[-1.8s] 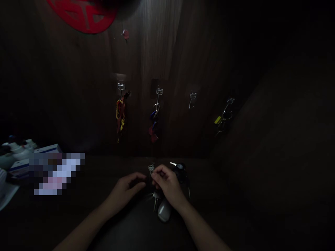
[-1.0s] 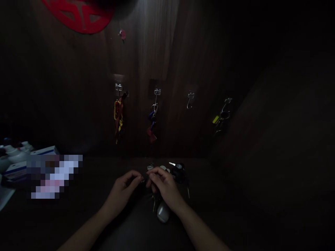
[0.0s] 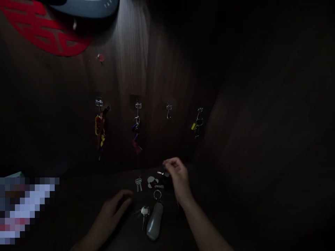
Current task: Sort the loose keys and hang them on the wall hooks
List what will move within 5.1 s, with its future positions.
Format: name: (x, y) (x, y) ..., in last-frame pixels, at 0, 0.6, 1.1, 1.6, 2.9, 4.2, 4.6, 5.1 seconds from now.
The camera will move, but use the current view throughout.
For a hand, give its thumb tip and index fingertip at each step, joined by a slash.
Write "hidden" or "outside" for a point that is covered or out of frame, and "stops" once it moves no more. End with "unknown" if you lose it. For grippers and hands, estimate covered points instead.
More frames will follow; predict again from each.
small dark key on ring: (164, 168) (206, 125) (200, 129) (198, 128) hidden hidden hidden hidden
small metal key on ring: hidden hidden hidden hidden (132, 204) (134, 194) (134, 195) (130, 199)
left hand: (131, 199)/(134, 196) (132, 200)/(137, 199) (132, 201)/(137, 200) (128, 198)/(133, 196) (126, 206)/(129, 208) (129, 196)/(133, 191) (132, 200)/(136, 202) (133, 197)/(133, 210)
right hand: (166, 163)/(167, 165) (205, 117)/(208, 119) (201, 122)/(201, 124) (196, 142)/(197, 140) (137, 200)/(132, 203) (138, 191)/(136, 190) (137, 186)/(137, 191) (135, 195)/(129, 194)

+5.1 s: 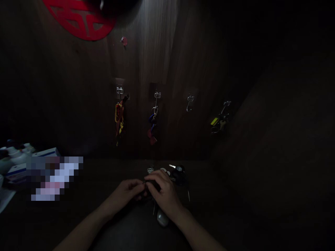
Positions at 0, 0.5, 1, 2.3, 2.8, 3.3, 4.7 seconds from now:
small metal key on ring: (145, 185) (163, 175) (209, 144) (222, 123) (224, 125) hidden hidden
pair of small silver keys: (150, 171) (150, 171) (150, 171) (150, 171) (150, 171) (150, 171) (153, 181)
left hand: (148, 184)/(147, 196) (144, 183)/(147, 177) (144, 191)/(149, 188) stops
right hand: (149, 182)/(144, 181) (167, 172)/(163, 173) (214, 136)/(212, 137) (221, 115)/(227, 117) (216, 130)/(229, 127) (180, 163)/(181, 158) (158, 180)/(150, 174)

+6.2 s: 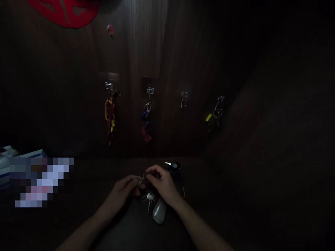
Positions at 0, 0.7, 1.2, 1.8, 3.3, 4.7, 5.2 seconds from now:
pair of small silver keys: (141, 181) (142, 182) (181, 155) (222, 117) stops
bunch of silver keys: (150, 199) (150, 199) (150, 199) (150, 199) (150, 199) (145, 187) (141, 180)
left hand: (139, 178)/(144, 183) (141, 180)/(144, 183) (138, 183)/(141, 183) (139, 184)/(142, 184) (139, 185)/(142, 186) (143, 190)/(145, 186) (138, 179)/(138, 188)
right hand: (148, 176)/(146, 173) (147, 178)/(144, 180) (183, 150)/(182, 151) (225, 108)/(225, 109) (170, 164)/(166, 164) (146, 178)/(145, 181) (145, 179)/(144, 174)

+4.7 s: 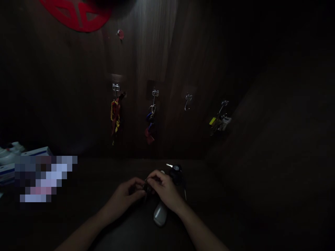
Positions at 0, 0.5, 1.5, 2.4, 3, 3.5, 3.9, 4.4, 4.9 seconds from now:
bunch of silver keys: (147, 188) (143, 181) (146, 182) (209, 144) (225, 124) (222, 123) (222, 125) stops
left hand: (145, 191)/(147, 187) (141, 180)/(140, 189) (142, 181)/(145, 181) (142, 190)/(146, 186) (143, 191)/(147, 188) stops
right hand: (148, 179)/(147, 182) (147, 180)/(146, 175) (151, 175)/(151, 178) (214, 136)/(214, 138) (229, 113)/(232, 115) (228, 115)/(226, 114) (224, 115)/(225, 114) (217, 133)/(223, 120) (186, 163)/(180, 161)

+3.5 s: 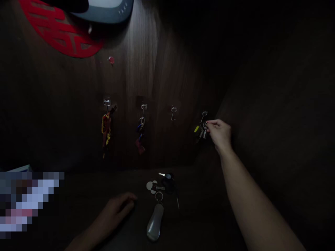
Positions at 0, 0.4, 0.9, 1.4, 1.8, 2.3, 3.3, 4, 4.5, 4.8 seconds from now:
keychain with gray fob and mouse-shaped charm: (155, 215) (155, 215) (155, 215) (155, 215) (155, 215) (155, 213) (133, 215) (135, 207) (136, 208) (137, 214)
left hand: (135, 202)/(139, 201) (135, 203)/(139, 203) (133, 204)/(138, 203) (134, 203)/(138, 202) (134, 203)/(139, 202) (134, 203)/(139, 203) (136, 195)/(137, 198) (135, 192)/(139, 190) (134, 189)/(136, 197) (135, 191)/(134, 201)
right hand: (207, 124)/(206, 123) (204, 124)/(205, 124) (200, 140)/(204, 129) (176, 170)/(171, 169) (165, 187)/(160, 188) (161, 193)/(159, 195) (145, 182)/(143, 186) (141, 187)/(142, 195) (140, 187)/(139, 193) (138, 191)/(136, 189)

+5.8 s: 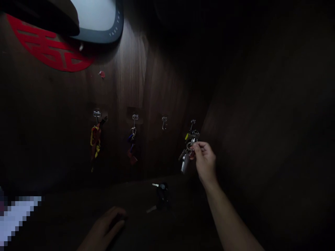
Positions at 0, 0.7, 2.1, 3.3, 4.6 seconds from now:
keychain with gray fob and mouse-shaped charm: (186, 158) (172, 146) (160, 146) stops
black-headed keys on ring: (162, 192) (162, 192) (162, 192) (128, 214) (124, 218)
black key bundle: (161, 204) (161, 204) (161, 204) (123, 221) (119, 233)
left hand: (125, 220)/(129, 219) (125, 221)/(128, 220) (124, 221)/(128, 219) (128, 224)/(131, 202) (120, 206)/(130, 209)
right hand: (195, 144)/(194, 145) (180, 129)/(180, 132) (170, 175)/(168, 175) (129, 207)/(131, 211) (129, 202)/(129, 204)

